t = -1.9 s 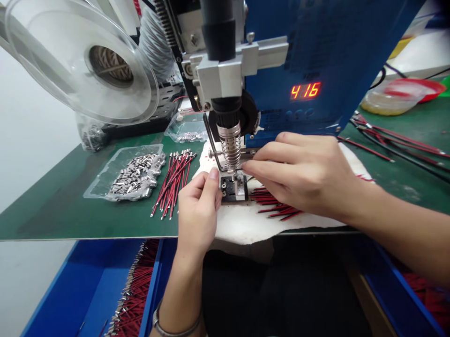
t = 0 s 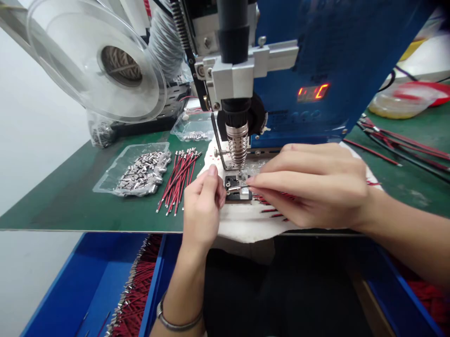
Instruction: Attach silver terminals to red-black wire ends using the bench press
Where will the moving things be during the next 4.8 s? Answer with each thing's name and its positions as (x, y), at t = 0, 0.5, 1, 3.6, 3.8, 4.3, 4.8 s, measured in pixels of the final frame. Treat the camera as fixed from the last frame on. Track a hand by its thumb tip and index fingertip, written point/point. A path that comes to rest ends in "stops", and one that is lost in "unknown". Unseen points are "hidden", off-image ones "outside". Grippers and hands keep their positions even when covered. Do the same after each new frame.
red-black wire with silver terminal: (243, 186) (246, 191) (245, 207) hidden hidden hidden hidden
left hand: (217, 164)/(218, 198) (217, 167)/(217, 200) (248, 214)/(252, 220) (156, 174)/(153, 174) (155, 174)/(153, 175) (155, 175)/(156, 175) (159, 174)/(158, 171)
right hand: (257, 184)/(253, 189) (258, 191)/(253, 194) (258, 205)/(254, 210) unknown

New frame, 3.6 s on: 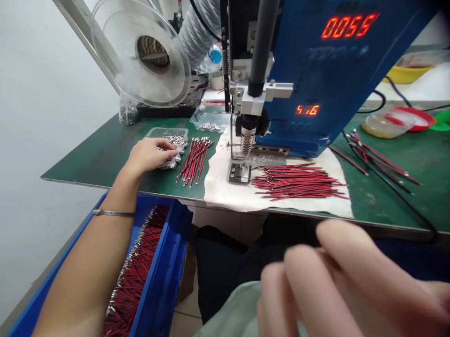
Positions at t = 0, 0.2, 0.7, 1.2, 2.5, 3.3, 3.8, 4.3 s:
left hand: (177, 153)/(173, 153) (176, 154)/(173, 154) (177, 154)/(176, 155) (180, 153)/(178, 152) (234, 155)/(231, 156) (240, 158)/(237, 159) (239, 157)/(239, 154) (236, 156)/(234, 156)

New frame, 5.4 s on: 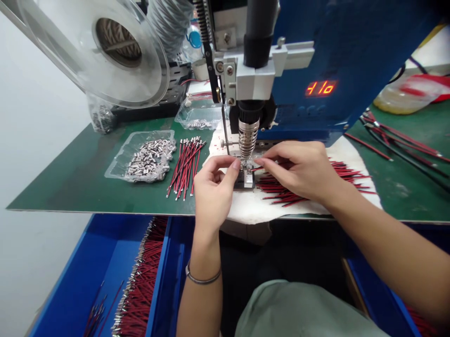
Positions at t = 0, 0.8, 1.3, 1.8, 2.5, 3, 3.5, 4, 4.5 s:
right hand: (258, 161)/(263, 168) (266, 150)/(266, 154) (267, 150)/(268, 154) (265, 149)/(264, 158) (267, 152)/(263, 156) (265, 155)/(262, 160) (262, 161)/(268, 164) (265, 149)/(270, 163) (265, 150)/(265, 160)

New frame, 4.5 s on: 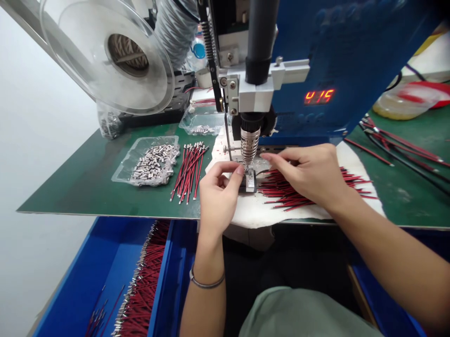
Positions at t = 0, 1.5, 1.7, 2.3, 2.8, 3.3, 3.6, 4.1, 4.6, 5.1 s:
red-black wire: (266, 170) (266, 170) (266, 170) (266, 170) (266, 170) (266, 170) (266, 170) (262, 171) (258, 171) (255, 170)
right hand: (267, 155)/(267, 165) (271, 155)/(272, 157) (272, 154)/(270, 156) (274, 150)/(272, 155) (276, 145)/(274, 162) (268, 154)/(276, 162) (269, 156)/(267, 150) (263, 173)/(261, 177) (260, 171)/(259, 171) (258, 171)/(258, 174)

